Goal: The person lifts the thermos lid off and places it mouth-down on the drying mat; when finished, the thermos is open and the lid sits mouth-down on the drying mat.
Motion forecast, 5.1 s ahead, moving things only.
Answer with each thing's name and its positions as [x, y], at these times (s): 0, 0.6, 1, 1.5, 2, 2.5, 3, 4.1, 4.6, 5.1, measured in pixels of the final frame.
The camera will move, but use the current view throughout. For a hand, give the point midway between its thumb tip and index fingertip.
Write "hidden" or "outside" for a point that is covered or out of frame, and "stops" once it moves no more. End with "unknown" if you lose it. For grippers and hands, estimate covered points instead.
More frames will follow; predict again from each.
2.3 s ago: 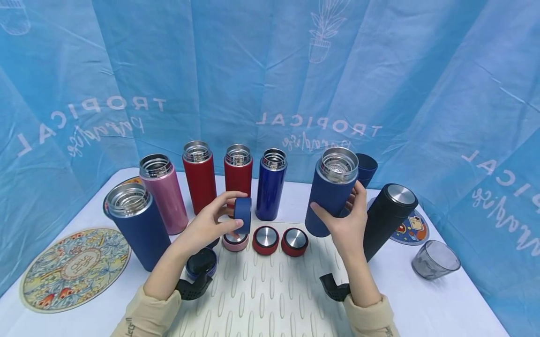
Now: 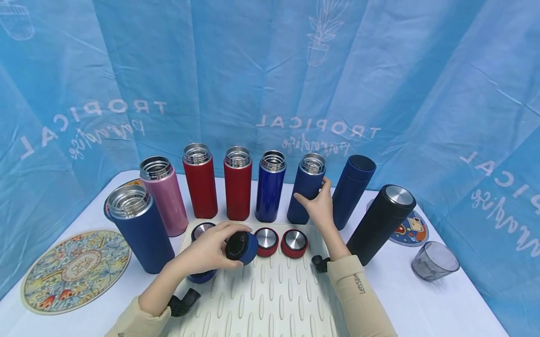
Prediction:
blue thermos lid: [241, 247] [238, 264] stops
matte navy thermos body: [348, 197] [348, 197] [348, 197] [348, 197] [348, 197] [348, 194] [349, 194] [337, 193] [318, 205] [319, 214]
blue thermos lid: [360, 168] [360, 168] [360, 168] [360, 168] [360, 168] [360, 168] [360, 169] [342, 162] [291, 184] [275, 201]
left hand: [243, 246] [236, 261] [237, 263] [238, 265] [237, 265] [234, 262] stops

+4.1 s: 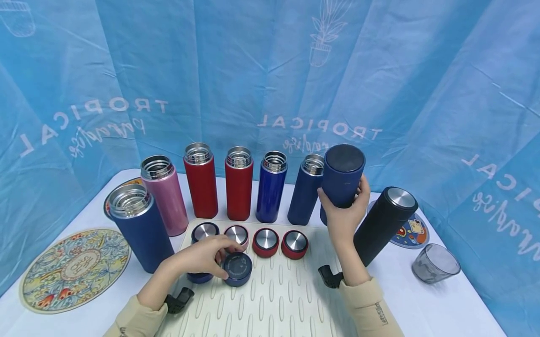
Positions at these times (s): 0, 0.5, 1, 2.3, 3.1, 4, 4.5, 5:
matte navy thermos body: [339, 195] [319, 206] [321, 215] [312, 225] [313, 224] stops
blue thermos lid: [344, 164] [293, 185] [276, 202] [257, 224] stops
left hand: [231, 262] [232, 263] [231, 263] [252, 223] [249, 221] [247, 214] [250, 219] [248, 213]
right hand: [332, 182] [305, 198] [293, 211] [277, 225] stops

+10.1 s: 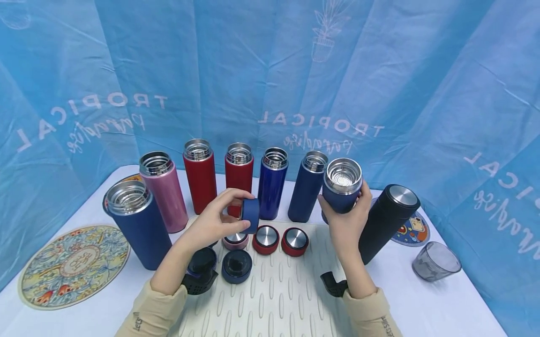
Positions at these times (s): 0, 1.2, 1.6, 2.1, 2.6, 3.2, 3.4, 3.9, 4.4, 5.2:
blue thermos lid: [250, 215] [267, 243] [273, 260] [272, 267] [272, 269] [272, 271] [271, 271] stops
black thermos body: [381, 228] [381, 228] [381, 228] [381, 228] [381, 228] [381, 228] [373, 231] [373, 231] [359, 229] [311, 213]
black lid with steel top: [401, 199] [401, 199] [401, 199] [401, 199] [401, 199] [401, 199] [401, 201] [401, 202] [369, 197] [287, 201]
left hand: [246, 209] [269, 242] [274, 260] [273, 267] [272, 269] [271, 271] [271, 271] [270, 264] [266, 243] [257, 214]
right hand: [331, 187] [347, 183] [347, 181] [359, 183] [417, 195] [375, 218] [373, 217] [371, 216] [352, 213] [299, 210]

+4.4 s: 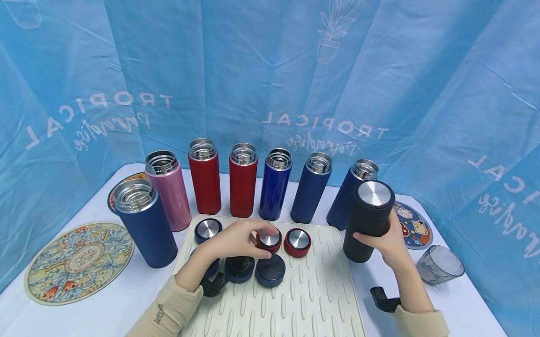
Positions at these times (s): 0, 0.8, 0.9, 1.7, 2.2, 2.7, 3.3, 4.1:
black thermos body: [365, 230] [318, 213] [315, 214] [323, 224] [324, 225] [321, 225] [321, 222] [323, 220]
black lid with steel top: [374, 198] [292, 201] [286, 202] [264, 219] stops
left hand: [269, 243] [260, 214] [260, 212] [261, 217] [259, 218] [258, 216] [255, 211] [255, 206]
right hand: [355, 215] [302, 211] [299, 212] [286, 222] stops

